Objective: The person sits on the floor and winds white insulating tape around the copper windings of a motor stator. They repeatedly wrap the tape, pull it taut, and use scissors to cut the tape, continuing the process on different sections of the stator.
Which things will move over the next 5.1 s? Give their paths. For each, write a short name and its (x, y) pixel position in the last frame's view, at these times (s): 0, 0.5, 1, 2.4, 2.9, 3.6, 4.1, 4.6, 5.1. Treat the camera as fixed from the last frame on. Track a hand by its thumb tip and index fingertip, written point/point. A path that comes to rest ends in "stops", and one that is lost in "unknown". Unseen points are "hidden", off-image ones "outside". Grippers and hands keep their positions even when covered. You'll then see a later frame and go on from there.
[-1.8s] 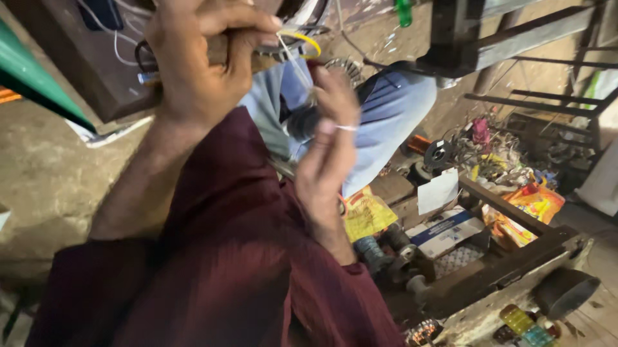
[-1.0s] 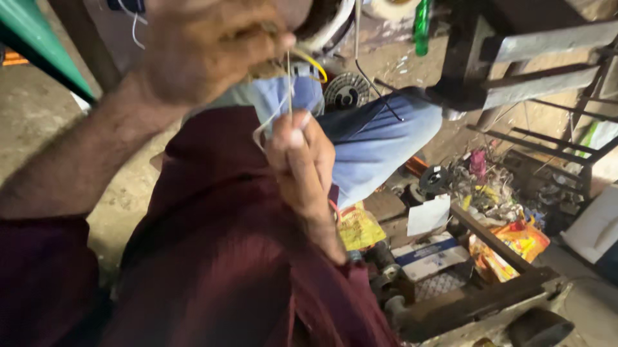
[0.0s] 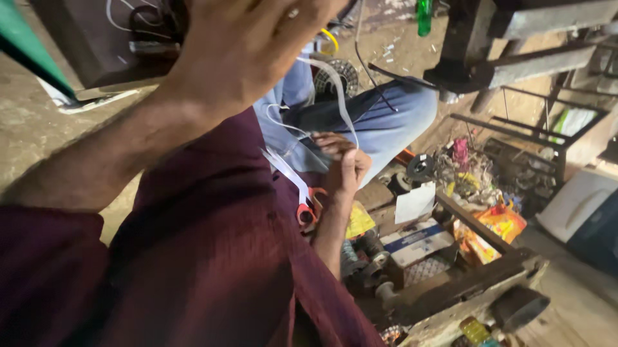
white binding tape: (341, 96) (306, 110) (268, 112) (340, 124) (325, 98) stops
motor stator with copper windings: (328, 8) hidden hidden (325, 14) (292, 1) outside outside outside outside
yellow and black lead wires: (330, 39) (344, 43) (356, 48) (302, 112) (188, 60) (261, 96) (260, 102) (234, 48) (244, 49)
left hand: (299, 20)/outside (312, 37)/(326, 14) (324, 26)/(298, 28) (305, 38)/(294, 54) outside (297, 106)/(321, 122) (289, 87)/(272, 65) (260, 38)/(240, 15) (261, 54)/(235, 25)
right hand: (351, 152)/(330, 152) (313, 130)/(318, 124) (300, 137)/(305, 132) (385, 195)/(383, 189) (385, 82)/(405, 60) (378, 88)/(421, 54) (273, 145)/(289, 130) (354, 31)/(355, 10) outside

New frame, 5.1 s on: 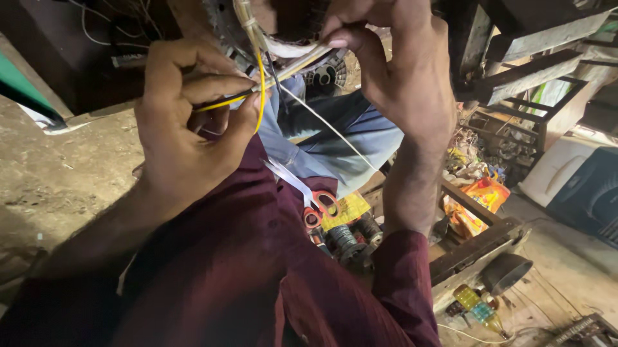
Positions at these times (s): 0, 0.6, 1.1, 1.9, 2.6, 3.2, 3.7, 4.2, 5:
white binding tape: (323, 122) (323, 122) (323, 122) (323, 122) (323, 122) (324, 120) (321, 117) (313, 121) (308, 132)
motor stator with copper windings: (282, 27) (281, 25) (292, 21) (307, 25) (310, 41) (310, 55) (307, 62) (303, 70) (311, 52)
yellow and black lead wires: (241, 96) (238, 80) (265, 88) (276, 93) (305, 62) (240, 83) (247, 89) (254, 95) (252, 86)
left hand: (259, 99)/(230, 74) (247, 78)/(245, 66) (244, 84)/(250, 73) (259, 66)/(271, 54) (261, 60)/(273, 56) (270, 63)/(262, 56) unknown
right hand: (350, 24)/(361, 7) (346, 28)/(370, 16) (333, 57)/(336, 33) (320, 61)/(341, 59) (333, 52)/(342, 60) (349, 137)/(317, 114) (423, 176)/(416, 181) (335, 140)/(344, 133) (305, 132)/(306, 112)

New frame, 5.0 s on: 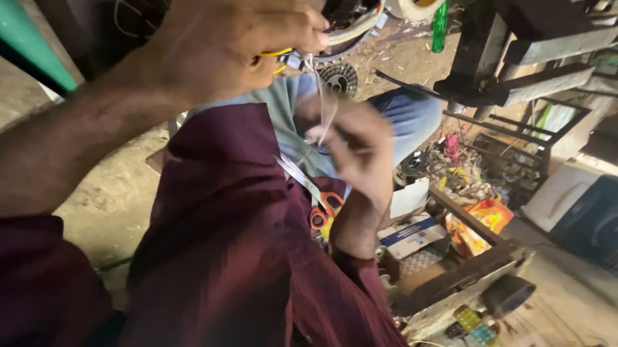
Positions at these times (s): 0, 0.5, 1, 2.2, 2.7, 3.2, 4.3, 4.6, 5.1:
white binding tape: (326, 108) (349, 88) (334, 47) (276, 104) (312, 105) (330, 109) (312, 47) (304, 78) (304, 25)
motor stator with copper windings: (338, 21) (337, 18) (331, 30) (322, 42) (307, 37) (317, 38) (323, 20) (318, 14) (316, 5)
yellow and black lead wires: (276, 58) (268, 48) (268, 55) (272, 40) (253, 36) (276, 42) (281, 48) (272, 43) (273, 39)
left hand: (285, 53)/(309, 39) (279, 43)/(301, 33) (268, 37)/(297, 29) (281, 51)/(278, 45) (262, 41)/(253, 45) (267, 47)/(271, 29) (260, 24)/outside (273, 38)/(297, 7) (274, 35)/outside
right hand: (325, 104)/(328, 84) (358, 138)/(364, 121) (294, 150)/(275, 135) (282, 134)/(274, 135) (335, 164)/(335, 148) (432, 170)/(440, 158) (312, 86)/(365, 80) (328, 76)/(347, 61) (321, 73)/(338, 49)

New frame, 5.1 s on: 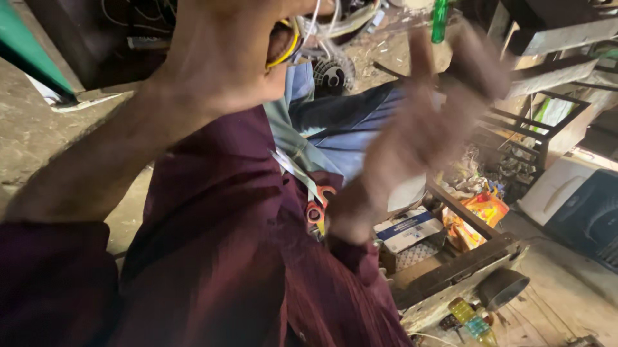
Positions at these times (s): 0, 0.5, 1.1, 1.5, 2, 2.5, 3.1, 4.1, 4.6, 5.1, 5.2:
white binding tape: (319, 34) (305, 133) (296, 76) (302, 106) (368, 119) (312, 106) (319, 77) (349, 81) (302, 116) (304, 109) (319, 110)
motor stator with copper windings: (333, 15) (333, 31) (355, 34) (358, 39) (355, 45) (350, 43) (358, 28) (351, 25) (356, 46) stops
yellow and black lead wires: (287, 48) (278, 64) (289, 39) (292, 54) (300, 68) hidden hidden (300, 55) (301, 71) (287, 50) (284, 45)
left hand: (287, 44)/(311, 11) (278, 43)/(312, 27) (292, 71)/(317, 39) (297, 64)/(312, 44) (318, 50)/(343, 43) (301, 48)/(341, 17) (305, 51)/(329, 26) (297, 41)/(324, 7) (302, 45)/(328, 53) unknown
right hand: (335, 84)/(354, 61) (318, 150)/(316, 138) (287, 118)/(280, 130) (278, 163)/(273, 169) (352, 158)/(354, 140) (353, 148)/(364, 131) (360, 75)/(371, 73) (369, 94)/(386, 68) (305, 180)/(296, 175) (338, 166)/(340, 148) (344, 166)/(356, 141)

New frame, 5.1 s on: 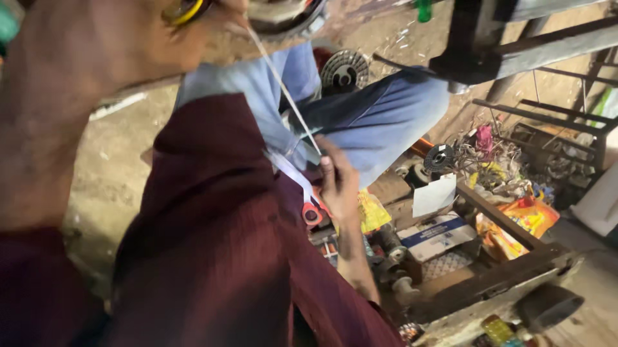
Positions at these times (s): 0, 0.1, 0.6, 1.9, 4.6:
white binding tape: (287, 94) (303, 94) (285, 80) (267, 34) (258, 46)
right hand: (326, 157)/(328, 137) (332, 156)/(346, 128) (339, 110)/(339, 95) (273, 14)/outside (270, 30)/(297, 19)

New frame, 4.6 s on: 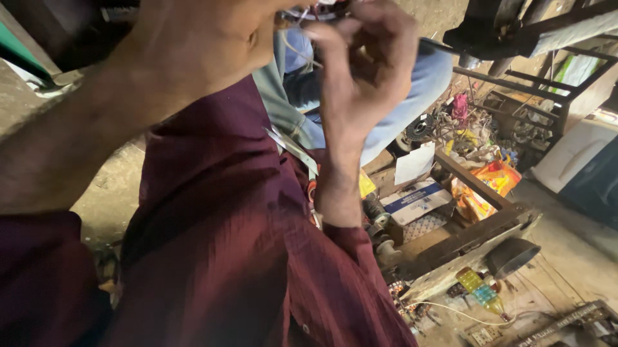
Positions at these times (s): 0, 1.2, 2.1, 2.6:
white binding tape: (299, 48) (264, 114) (329, 69) (331, 46)
motor stator with copper windings: hidden (340, 9) (349, 10) (354, 10)
right hand: (314, 31)/(347, 20) (273, 136)/(268, 128) (354, 95)/(367, 85) (322, 51)/(347, 40)

